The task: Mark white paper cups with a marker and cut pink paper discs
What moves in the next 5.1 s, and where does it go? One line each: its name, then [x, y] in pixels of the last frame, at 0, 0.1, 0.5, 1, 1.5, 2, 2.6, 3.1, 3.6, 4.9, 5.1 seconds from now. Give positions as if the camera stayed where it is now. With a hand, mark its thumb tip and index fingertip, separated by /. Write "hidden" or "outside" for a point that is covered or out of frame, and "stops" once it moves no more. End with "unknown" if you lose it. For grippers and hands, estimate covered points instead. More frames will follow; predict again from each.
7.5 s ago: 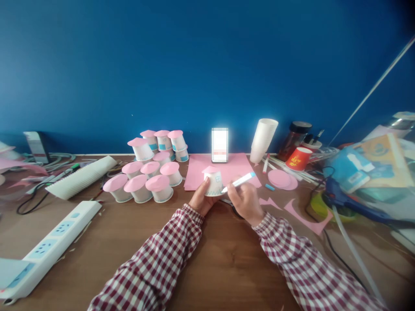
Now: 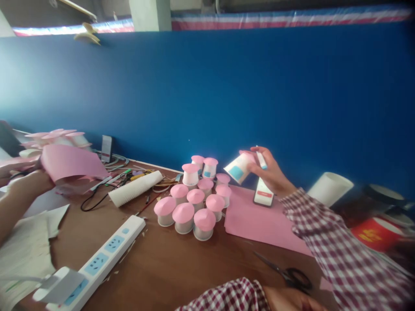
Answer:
white marker with blue end: [261, 159] [280, 170] [325, 235] [327, 248] [305, 257] [297, 256] [293, 261] [318, 280] [309, 272] [304, 272] [305, 273]
white paper cup with pink top: [241, 167] [255, 177] [288, 231] [283, 234] [276, 225] [273, 224] [263, 226] stops
right hand: [247, 165]/[251, 151] [267, 175]/[268, 160] [302, 233]/[312, 213] [305, 243]/[317, 224] [289, 252]/[290, 237] [285, 254]/[285, 237] [285, 258]/[281, 241] [303, 267]/[300, 253] [294, 264]/[293, 259] [291, 265]/[287, 258] [292, 265]/[287, 258]

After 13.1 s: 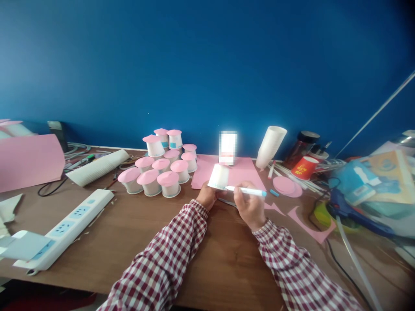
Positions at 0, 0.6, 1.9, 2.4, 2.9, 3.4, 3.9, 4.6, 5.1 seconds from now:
left hand: [226, 183]/[224, 183] [226, 183]/[224, 182] [226, 183]/[224, 182] [223, 180]/[225, 177] [229, 184]/[229, 183] [223, 189]/[222, 179] [219, 183]/[220, 179] [218, 190]/[220, 181] [219, 191]/[220, 181]
right hand: [237, 189]/[236, 189] [236, 189]/[235, 190] [236, 188]/[236, 189] [238, 184]/[239, 174] [231, 189]/[235, 180] [235, 190]/[231, 182] [242, 186]/[240, 177] [231, 192]/[230, 192] [231, 192]/[230, 192]

